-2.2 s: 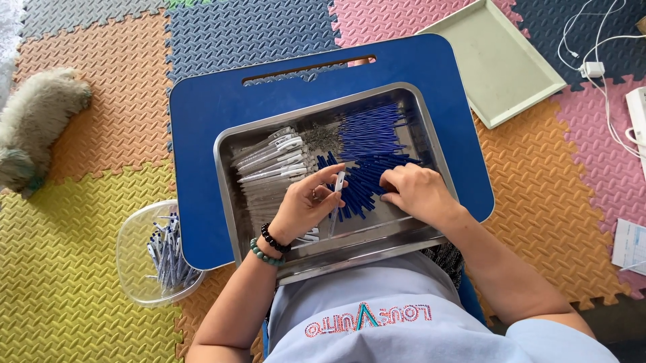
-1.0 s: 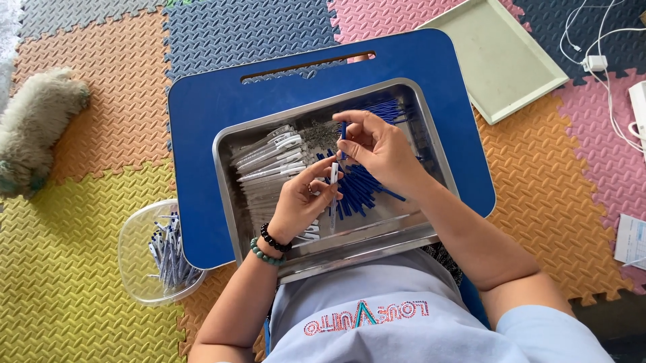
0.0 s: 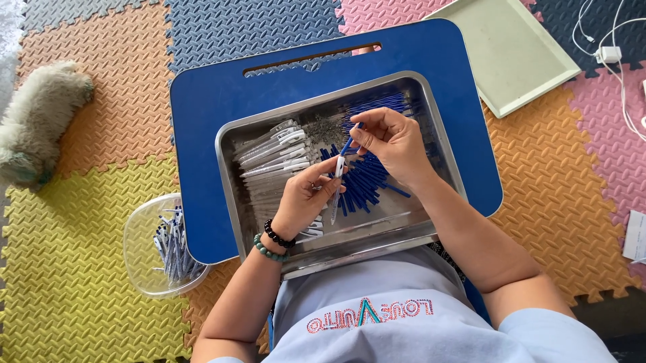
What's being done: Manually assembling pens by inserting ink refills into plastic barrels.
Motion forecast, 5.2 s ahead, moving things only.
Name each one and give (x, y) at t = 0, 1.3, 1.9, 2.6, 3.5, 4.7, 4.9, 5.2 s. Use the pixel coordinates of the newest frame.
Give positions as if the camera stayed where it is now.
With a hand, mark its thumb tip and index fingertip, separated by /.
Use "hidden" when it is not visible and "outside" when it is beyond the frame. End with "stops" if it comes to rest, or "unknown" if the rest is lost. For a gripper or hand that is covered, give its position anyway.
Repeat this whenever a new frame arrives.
white and clear pen barrel: (337, 188) (336, 169) (333, 172) (332, 172) (334, 174) (171, 185) (146, 235) hidden
left hand: (335, 182)/(337, 154) (330, 177)/(334, 163) (329, 178)/(334, 166) (328, 178)/(333, 167) (331, 182)/(335, 168) (173, 199)/(167, 187) (146, 245)/(144, 236) (199, 200)/(200, 193)
right hand: (353, 132)/(354, 121) (357, 126)/(357, 131) (354, 132)/(357, 147) (354, 133)/(353, 143) (348, 129)/(364, 154) (349, 152)/(355, 149) (343, 154)/(348, 148) (344, 154)/(348, 152)

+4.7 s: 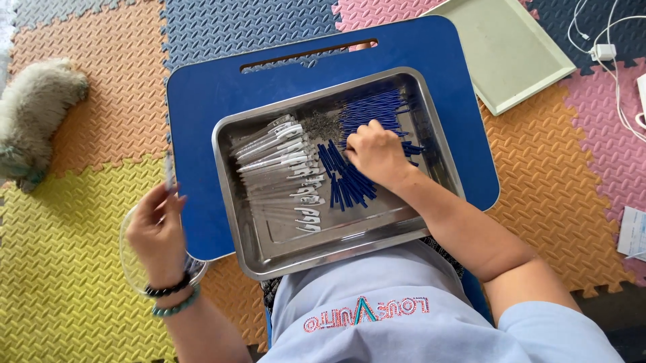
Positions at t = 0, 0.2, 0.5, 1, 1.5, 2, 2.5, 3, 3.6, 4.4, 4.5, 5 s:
white and clear pen barrel: (170, 184) (145, 233) hidden hidden hidden hidden hidden hidden hidden hidden hidden hidden
white and clear pen barrel: (293, 226) (293, 226) (293, 226) (303, 225) (310, 188) (347, 189) (342, 189) (338, 183) (353, 198) (341, 174) (340, 177) (343, 183)
thin blue ink refill: hidden hidden hidden hidden hidden hidden hidden hidden hidden (387, 110) (385, 113) (375, 123)
left hand: (172, 197)/(166, 185) (144, 243)/(142, 234) (198, 198)/(199, 191) (306, 229)/(307, 223) (313, 194)/(321, 163) (343, 171)/(340, 148) (340, 173)/(338, 151) (336, 168)/(336, 146) (353, 183)/(357, 151) (337, 157)/(338, 129) (337, 159)/(337, 133) (344, 172)/(347, 142)
right hand: (349, 152)/(354, 149) (343, 154)/(348, 148) (344, 153)/(348, 152) (340, 162)/(348, 159) (336, 148)/(337, 144) (345, 143)/(347, 134) (347, 150)/(348, 143) (348, 155)/(350, 149) (405, 131)/(410, 128) (396, 104)/(401, 101) (410, 90)/(413, 90) (396, 90)/(401, 89)

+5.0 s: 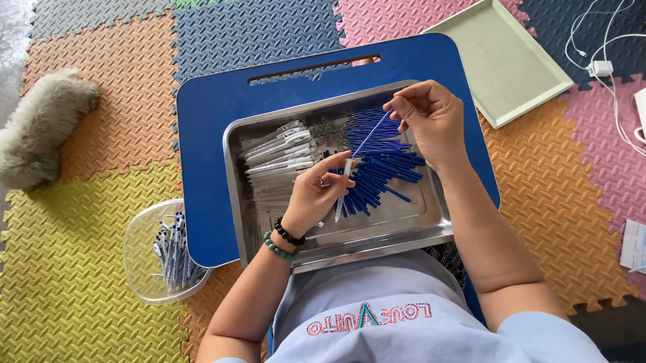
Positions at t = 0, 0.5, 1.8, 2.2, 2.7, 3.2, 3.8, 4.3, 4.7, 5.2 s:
dark blue pen plunger: hidden (364, 163) (354, 148) (358, 146) (357, 148) (358, 152) (362, 139) hidden hidden hidden
left hand: (344, 179)/(347, 150) (336, 174)/(334, 142) (343, 183)/(345, 155) (344, 183)/(346, 156) (343, 182)/(346, 161) (343, 180)/(347, 164) (342, 182)/(346, 168) (340, 182)/(345, 168) (343, 184)/(349, 170) (345, 186)/(350, 171)
right hand: (394, 99)/(398, 98) (382, 163)/(383, 156) (354, 144)/(355, 137) (358, 140)/(359, 134) (355, 147)/(358, 130) (358, 141)/(362, 134) (366, 129)/(366, 133) (361, 133)/(361, 142) (364, 130)/(370, 152) (363, 133)/(376, 158)

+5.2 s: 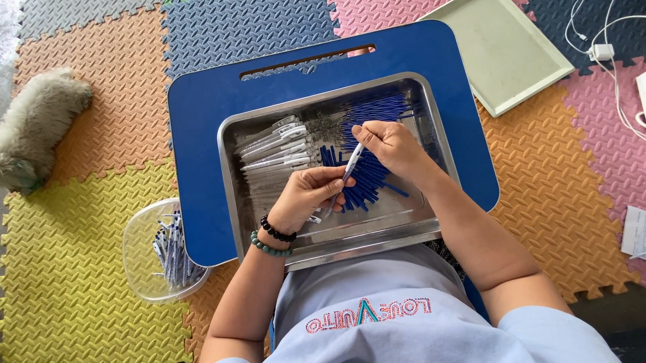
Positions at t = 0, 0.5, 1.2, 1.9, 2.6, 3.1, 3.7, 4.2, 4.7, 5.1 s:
white and clear pen barrel: (344, 178) (341, 179) (279, 184) hidden hidden hidden hidden hidden hidden hidden
white and clear pen barrel: hidden hidden (290, 215) (290, 215) (306, 182) (323, 175) (327, 178) (326, 176) (325, 179) (326, 183)
small metal spring: hidden hidden hidden hidden (330, 120) (332, 126) (327, 142) hidden hidden hidden
left hand: (341, 182)/(345, 167) (339, 179)/(344, 165) (274, 190)/(278, 171) (215, 201)/(216, 192) (306, 185)/(307, 178) (323, 171)/(321, 154) (326, 175)/(326, 155) (324, 172)/(321, 151) (325, 177)/(323, 148) (325, 180)/(328, 152)
right hand: (357, 128)/(371, 153) (357, 122)/(370, 150) (359, 114)/(362, 136) (336, 129)/(336, 137) (336, 127)/(337, 124) (335, 129)/(335, 124) (331, 147)/(330, 141) (387, 134)/(390, 131) (372, 120)/(369, 122) (370, 124)/(366, 126)

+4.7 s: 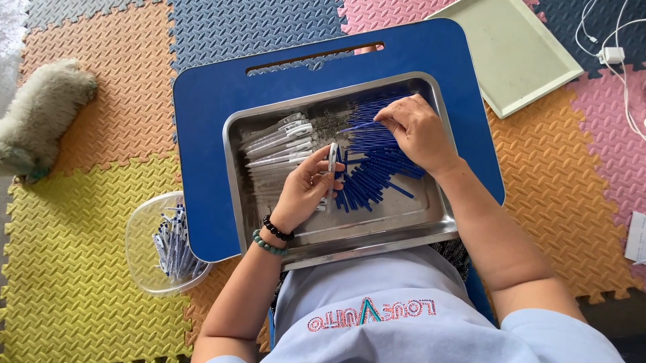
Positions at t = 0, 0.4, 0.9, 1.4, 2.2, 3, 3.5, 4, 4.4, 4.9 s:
white and clear pen barrel: (331, 176) (331, 181) (329, 176) (323, 170) (334, 182) (336, 184) (335, 181) (333, 182) (331, 184) (217, 168)
thin blue ink refill: (363, 126) (364, 133) (335, 139) hidden hidden hidden hidden hidden hidden hidden
dark blue pen plunger: hidden hidden hidden (354, 138) (354, 139) (342, 141) (341, 144) (296, 139) (259, 135) (209, 130)
left hand: (331, 174)/(330, 145) (331, 178)/(335, 149) (328, 174)/(329, 142) (321, 168)/(304, 125) (334, 183)/(334, 144) (335, 182)/(337, 154) (332, 180)/(335, 159) (331, 179)/(335, 160) (331, 179)/(334, 161) (218, 174)/(205, 150)
right hand: (381, 118)/(377, 120) (378, 122)/(374, 124) (355, 147)/(356, 143) (358, 140)/(355, 138) (354, 135)/(358, 130) (344, 129)/(343, 124) (340, 137)/(340, 139) (338, 143)/(336, 146) (338, 144)/(341, 148) (339, 147)/(342, 139)

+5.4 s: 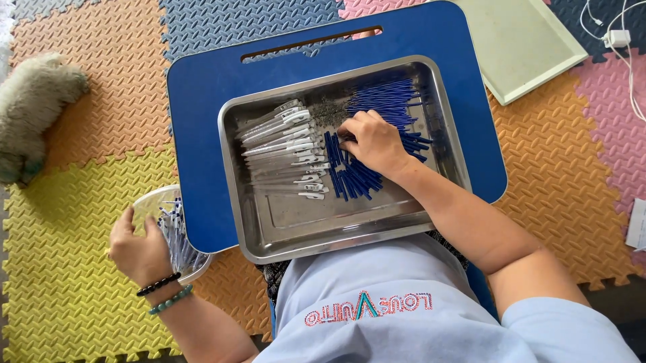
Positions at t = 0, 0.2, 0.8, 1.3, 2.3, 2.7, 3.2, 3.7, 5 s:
white and clear pen barrel: (295, 195) (295, 195) (304, 190) (305, 187) (328, 186) (343, 189) (344, 190) (345, 193) (338, 180)
left hand: (148, 219)/(129, 209) (201, 182)/(193, 166) (307, 192)/(305, 180) (310, 190)/(307, 180) (330, 188)/(327, 177) (344, 193)/(346, 176) (345, 194)/(347, 178) (345, 197)/(349, 179) (338, 184)/(335, 159)
right hand: (345, 143)/(344, 134) (342, 147)/(345, 135) (381, 185)/(385, 184) (378, 206)/(379, 205) (366, 204)/(372, 200) (354, 186)/(354, 183) (353, 187)/(349, 182) (349, 192)/(345, 189) (408, 109)/(409, 111)

